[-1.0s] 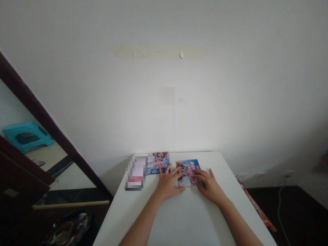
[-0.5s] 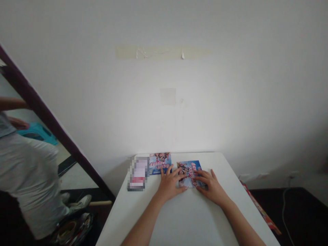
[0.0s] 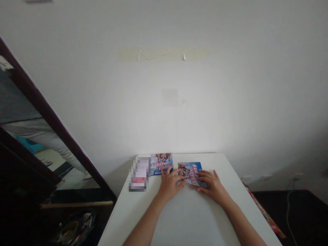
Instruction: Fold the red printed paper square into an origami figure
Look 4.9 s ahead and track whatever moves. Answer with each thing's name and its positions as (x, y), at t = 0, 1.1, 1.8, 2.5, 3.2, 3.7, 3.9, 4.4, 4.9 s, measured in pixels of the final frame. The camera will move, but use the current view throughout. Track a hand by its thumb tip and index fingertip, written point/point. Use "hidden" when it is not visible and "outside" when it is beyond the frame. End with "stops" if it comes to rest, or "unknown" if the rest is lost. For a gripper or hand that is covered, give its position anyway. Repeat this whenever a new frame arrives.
left hand: (186, 182)/(186, 179) (183, 179)/(181, 167) (183, 178)/(186, 171) (184, 179)/(186, 175) (184, 177)/(185, 174) stops
right hand: (198, 189)/(196, 180) (203, 179)/(201, 178) (201, 178)/(200, 168) (199, 181)/(197, 175) (199, 180)/(194, 173) (199, 179)/(197, 172) stops

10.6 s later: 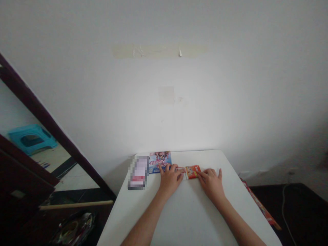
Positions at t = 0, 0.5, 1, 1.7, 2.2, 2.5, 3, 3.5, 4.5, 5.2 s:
left hand: (182, 175)/(185, 171) (183, 175)/(186, 172) (187, 176)/(185, 171) (186, 178)/(185, 171) (186, 178)/(185, 171) (186, 178)/(185, 171) (184, 178)/(185, 174) (187, 184)/(187, 171) (185, 181)/(186, 168) (185, 180)/(185, 168)
right hand: (199, 176)/(197, 173) (198, 175)/(198, 174) (195, 177)/(198, 174) (198, 177)/(199, 172) (203, 176)/(201, 173) (201, 176)/(200, 173) (198, 171)/(195, 166) (193, 165)/(189, 161) (192, 168)/(189, 164) (194, 178)/(191, 171)

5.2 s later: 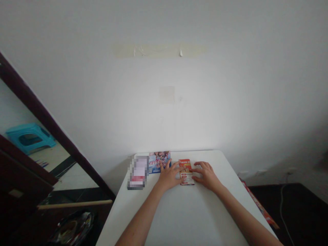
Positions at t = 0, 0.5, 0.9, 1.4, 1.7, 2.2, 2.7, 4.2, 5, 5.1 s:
right hand: (194, 177)/(190, 171) (196, 185)/(192, 174) (195, 184)/(193, 175) (196, 182)/(194, 183) (194, 176)/(193, 176) (191, 166)/(190, 166) (189, 159)/(189, 159) (192, 169)/(190, 160) (196, 180)/(192, 166) (196, 182)/(192, 167)

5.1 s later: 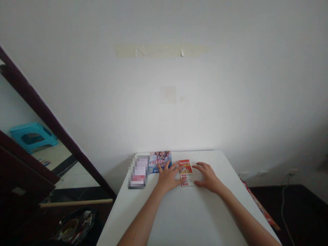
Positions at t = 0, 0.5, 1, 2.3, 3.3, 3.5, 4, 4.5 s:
right hand: (197, 182)/(193, 167) (198, 186)/(194, 172) (197, 183)/(195, 183) (191, 162)/(190, 162) (191, 169)/(186, 166) (195, 171)/(189, 167) (193, 176)/(192, 173) (197, 179)/(194, 173)

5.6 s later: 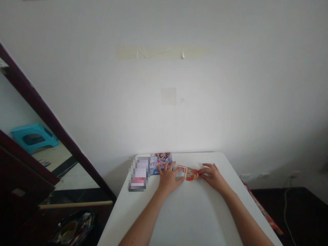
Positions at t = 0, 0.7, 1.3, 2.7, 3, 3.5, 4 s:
right hand: (200, 176)/(198, 175) (197, 173)/(196, 172) stops

